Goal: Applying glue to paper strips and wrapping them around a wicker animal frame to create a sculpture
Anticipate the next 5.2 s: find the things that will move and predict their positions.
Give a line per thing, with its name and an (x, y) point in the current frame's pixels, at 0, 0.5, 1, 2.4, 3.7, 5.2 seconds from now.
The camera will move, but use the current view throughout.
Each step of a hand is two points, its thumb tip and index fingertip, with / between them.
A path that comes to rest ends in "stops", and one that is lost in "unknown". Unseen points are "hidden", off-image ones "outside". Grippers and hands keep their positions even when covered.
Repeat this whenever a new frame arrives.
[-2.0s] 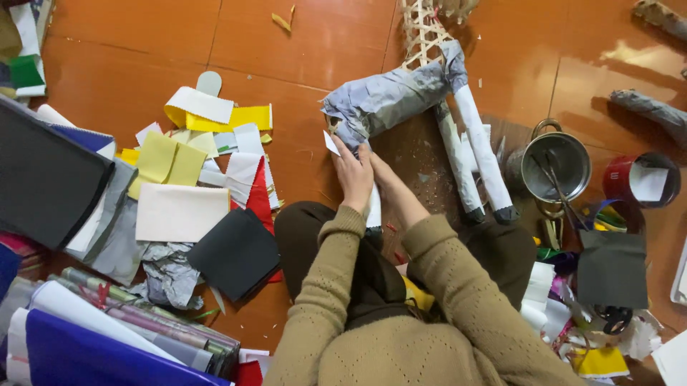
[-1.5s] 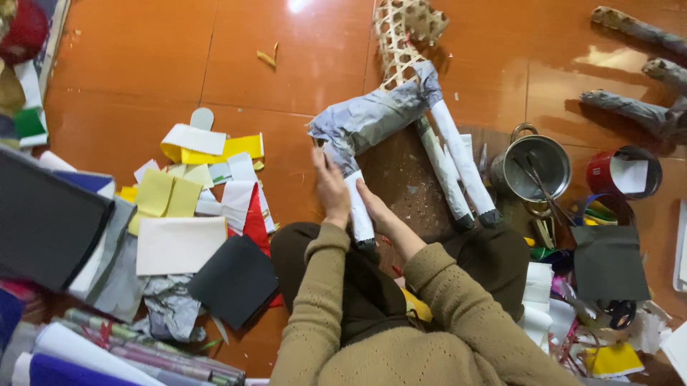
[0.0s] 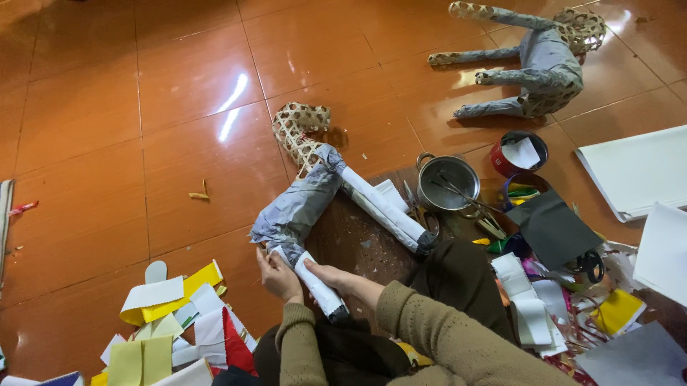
wicker animal frame with white paper legs: (304, 202) (302, 204) (302, 196) (211, 212) (199, 209) (199, 209)
long white zigzag-edged paper strip: hidden hidden hidden (483, 282) (495, 252) (507, 244)
left hand: (273, 251)/(257, 245) (266, 248)/(254, 248) (273, 261)/(254, 262) (244, 317)/(214, 306) (363, 276)/(368, 270) (354, 280)/(356, 277)
right hand: (303, 257)/(309, 281) (302, 271)/(310, 279) (309, 286)/(316, 268) (288, 295)/(284, 258) (495, 272)/(513, 255) (524, 241)/(532, 229)

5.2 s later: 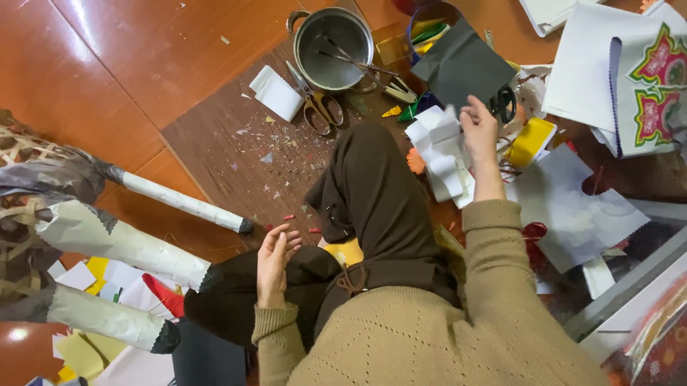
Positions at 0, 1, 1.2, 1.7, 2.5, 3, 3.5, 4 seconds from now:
long white zigzag-edged paper strip: (442, 131) (438, 136) (346, 198) (274, 257) (301, 253) (316, 199) (326, 194) (327, 214)
left hand: (282, 234)/(286, 225) (312, 237)/(319, 228) (336, 219)/(311, 184) (294, 218)/(284, 207) (323, 235)/(319, 235) (302, 255)/(298, 251) (264, 251)/(261, 245) (248, 243)/(245, 240)
right hand: (462, 115)/(469, 97) (436, 126)/(444, 123) (352, 188)/(350, 175) (310, 210)/(308, 183) (318, 159)/(309, 157) (366, 75)/(365, 74) (425, 63)/(426, 63) (388, 135)/(381, 119)

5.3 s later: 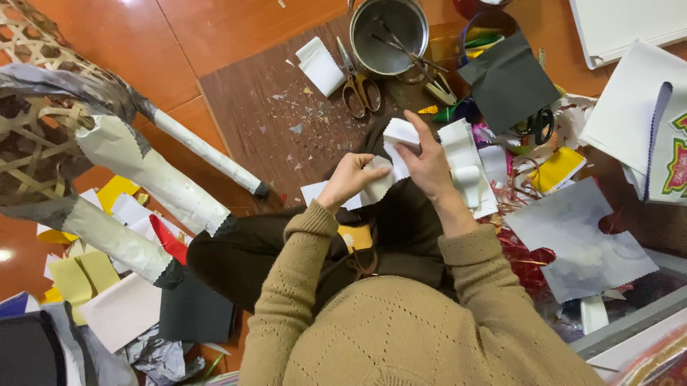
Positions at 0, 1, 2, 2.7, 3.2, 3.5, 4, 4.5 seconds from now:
long white zigzag-edged paper strip: (381, 172) (303, 120) (313, 127) (301, 150) (297, 164) (304, 171) (318, 124) (342, 55)
left hand: (392, 176)/(385, 176) (319, 184)/(316, 181) (319, 192)/(316, 186) (292, 156)/(302, 153) (296, 159)/(287, 146) (263, 152)/(262, 148) (264, 173)/(256, 169) (293, 182)/(293, 178)
right hand: (390, 150)/(402, 115) (295, 79)/(299, 78) (315, 76)/(320, 75) (326, 158)/(304, 157) (324, 193)/(336, 201) (343, 188)/(347, 191) (348, 124)/(346, 118) (363, 125)/(359, 117)

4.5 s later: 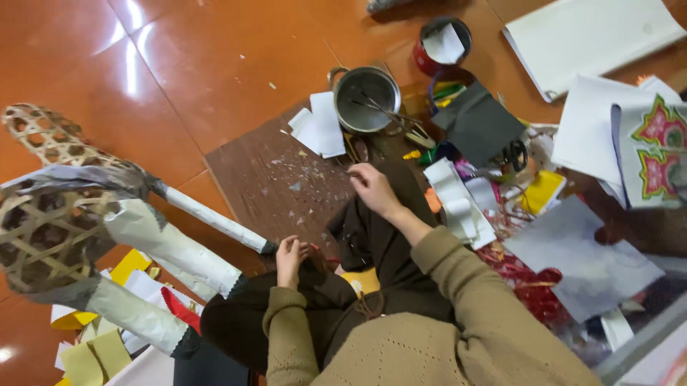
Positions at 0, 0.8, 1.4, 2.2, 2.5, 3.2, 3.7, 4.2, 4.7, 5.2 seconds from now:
cream zigzag-edged paper strip: hidden (443, 171) (465, 173) (415, 218) (303, 213) (320, 237) (281, 210) (290, 226) (302, 277) (304, 272)
folded white paper strip: hidden hidden hidden hidden hidden hidden (321, 217) (303, 193) (315, 144) (322, 146)
short white paper piece: hidden hidden hidden hidden hidden hidden hidden (323, 228) (318, 141) (409, 143)
left hand: (295, 239)/(295, 235) (296, 243)/(297, 239) (299, 242)/(300, 238) (341, 239)/(346, 229) (312, 219)/(319, 213) (323, 217)/(323, 218) (304, 215)/(299, 216) (309, 231)/(300, 229) (288, 257)/(296, 258) (289, 251)/(298, 250)
right hand: (352, 180)/(347, 173) (441, 173)/(448, 164) (472, 178)/(481, 161) (418, 218)/(409, 198) (340, 261)/(326, 246) (325, 217)/(318, 195) (329, 206)/(330, 198) (322, 222)/(318, 220) (332, 144)/(334, 151) (419, 141)/(416, 146)

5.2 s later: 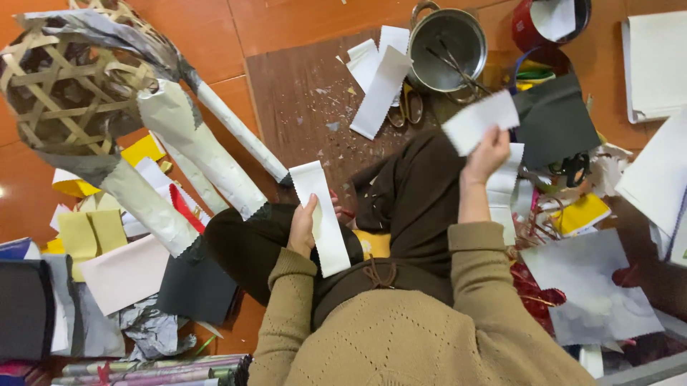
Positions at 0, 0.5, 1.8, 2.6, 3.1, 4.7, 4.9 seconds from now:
cream zigzag-edged paper strip: (320, 218) (347, 199) (347, 170) (352, 181) (362, 185) (383, 135) (382, 119)
left hand: (312, 193)/(320, 194) (351, 178)/(349, 178) (344, 158)/(349, 149) (344, 164)/(342, 152) (345, 164)/(345, 157) unknown
right hand: (493, 124)/(486, 128) (503, 139)/(521, 137) (370, 179)/(368, 174) (360, 174)/(362, 173) (361, 169)/(372, 172) (401, 137)/(411, 111) (404, 127)/(407, 97)

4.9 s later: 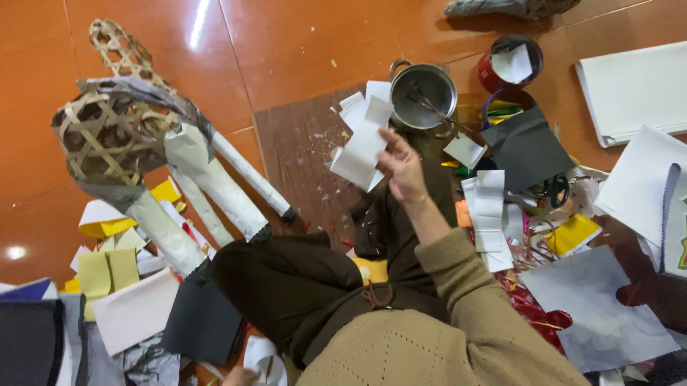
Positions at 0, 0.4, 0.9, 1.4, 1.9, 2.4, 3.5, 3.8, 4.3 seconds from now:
cream zigzag-edged paper strip: (361, 148) (332, 139) (327, 155) (314, 124) (337, 173) (355, 222) (347, 232) (335, 225) (327, 213)
left hand: (260, 369)/(247, 379) (310, 238)/(301, 214) (333, 107)/(332, 107) (314, 81)/(314, 85) (329, 157)/(324, 153) (348, 214)/(344, 202) (331, 211)/(341, 208) (336, 224)/(321, 204) (333, 211)/(310, 184)
right hand: (379, 153)/(380, 129) (388, 131)/(353, 110) (375, 145)/(346, 109) (377, 114)/(371, 92) (328, 150)/(332, 154) (343, 198)/(351, 206) (300, 338)/(311, 324) (338, 247)/(335, 243) (319, 199)/(322, 194)

